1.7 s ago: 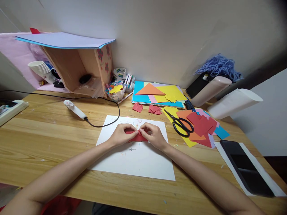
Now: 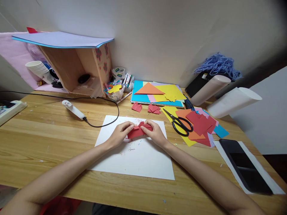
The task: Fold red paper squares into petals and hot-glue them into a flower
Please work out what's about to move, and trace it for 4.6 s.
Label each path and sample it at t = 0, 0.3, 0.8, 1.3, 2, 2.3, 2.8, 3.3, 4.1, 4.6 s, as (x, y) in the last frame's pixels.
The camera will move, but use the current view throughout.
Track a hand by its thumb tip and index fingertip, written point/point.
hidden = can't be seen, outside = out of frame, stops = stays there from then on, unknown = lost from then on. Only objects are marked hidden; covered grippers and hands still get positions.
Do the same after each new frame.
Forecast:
red folded paper petal: (139, 131) (139, 130) (138, 133) (138, 134) (138, 137) (138, 137) (137, 135) (136, 135) (138, 140) (137, 139)
left hand: (134, 126)/(137, 130) (134, 128)/(138, 126) (135, 130)/(137, 130) (136, 129)/(136, 133) (137, 131)/(137, 134) (136, 133)/(136, 134) (136, 130)/(135, 132) (137, 129)/(137, 130) (138, 133)/(137, 136) (138, 132)/(137, 135)
right hand: (142, 127)/(145, 130) (143, 126)/(145, 128) (141, 129)/(139, 129) (140, 129)/(139, 131) (140, 130)/(139, 131) (139, 131)/(139, 132) (139, 130)/(139, 131) (140, 130)/(141, 132) (141, 134)/(140, 135) (141, 134)/(141, 135)

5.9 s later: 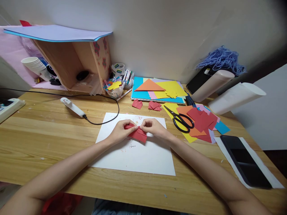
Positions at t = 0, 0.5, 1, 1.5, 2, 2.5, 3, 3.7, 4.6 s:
left hand: (138, 127)/(136, 129) (138, 127)/(136, 130) (137, 127)/(135, 129) (138, 130)/(137, 131) (137, 129)/(137, 131) (137, 128)/(136, 131) (137, 126)/(137, 130) (136, 124)/(132, 131) (133, 121)/(132, 130)
right hand: (140, 128)/(143, 131) (141, 129)/(141, 133) (140, 128)/(140, 131) (138, 127)/(139, 129) (139, 128)/(139, 130) (141, 130)/(140, 131) (140, 127)/(140, 128) (139, 126)/(138, 125) (139, 125)/(140, 127)

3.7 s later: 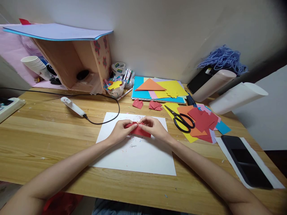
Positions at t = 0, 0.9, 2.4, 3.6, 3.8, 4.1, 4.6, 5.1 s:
red folded paper petal: (139, 131) (139, 130) (138, 137) (137, 134) (137, 134) (137, 133) (138, 132) (141, 136)
left hand: (137, 124)/(132, 131) (134, 121)/(133, 130) (136, 131)/(135, 134) (136, 130)/(136, 132) (136, 129)/(135, 131) (137, 128)/(137, 129) (138, 128)/(137, 128) (139, 130)/(138, 132)
right hand: (140, 126)/(139, 125) (140, 125)/(140, 127) (139, 131)/(140, 132) (139, 131)/(140, 131) stops

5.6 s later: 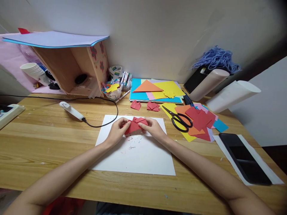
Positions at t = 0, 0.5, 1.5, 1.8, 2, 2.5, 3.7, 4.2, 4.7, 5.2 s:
red folded paper petal: (135, 125) (135, 132) (135, 137) (135, 135) (134, 134) (133, 134) (135, 139) (134, 136) (137, 130) (136, 123)
left hand: (131, 123)/(131, 126) (134, 125)/(135, 128) (134, 126)/(134, 130) (134, 125)/(135, 127) (134, 125)/(134, 125) (135, 126)/(134, 126) (139, 133)/(138, 125) (136, 129)/(135, 121) (136, 130)/(136, 127) (136, 125)/(135, 126)
right hand: (140, 123)/(138, 124) (139, 125)/(138, 125) (141, 129)/(133, 126) (141, 130)/(132, 124) (142, 129)/(133, 123) (138, 127)/(139, 129) (137, 127)/(138, 131) (138, 126)/(142, 133) (138, 125)/(139, 127) (140, 123)/(137, 122)

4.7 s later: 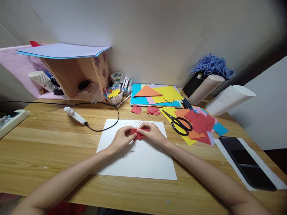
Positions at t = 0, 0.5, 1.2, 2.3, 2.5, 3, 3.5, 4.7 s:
red folded paper petal: (138, 134) (137, 127) (135, 131) (136, 130) (136, 130) (137, 134) (137, 137) (136, 134)
right hand: (139, 129)/(140, 131) (141, 127)/(138, 126) (142, 130)/(135, 121) (141, 131)/(135, 123) (140, 129)/(138, 132) (139, 130)/(139, 132) (139, 131)/(141, 134) (139, 131)/(142, 138)

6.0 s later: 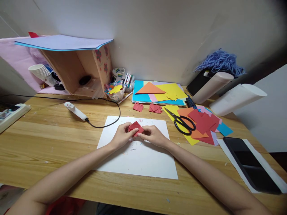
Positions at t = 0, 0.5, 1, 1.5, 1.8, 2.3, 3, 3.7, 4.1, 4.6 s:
red folded paper petal: (136, 129) (135, 129) (137, 125) (119, 127) (74, 134) (61, 127) (66, 133) stops
white hot glue gun: (75, 110) (75, 110) (75, 110) (75, 110) (75, 110) (75, 112) (84, 120) stops
left hand: (138, 128)/(136, 131) (139, 128)/(136, 131) (133, 125)/(134, 120) (115, 124)/(117, 123) (70, 131)/(73, 131) (55, 124)/(58, 125) (60, 128)/(64, 127) stops
right hand: (139, 134)/(141, 138) (142, 131)/(143, 140) (142, 126)/(143, 136) (137, 123)/(134, 130) (102, 121)/(101, 118) (76, 118)/(76, 118) (83, 126)/(87, 128) (84, 127)/(89, 129) (85, 126)/(89, 129) (84, 126)/(87, 127)

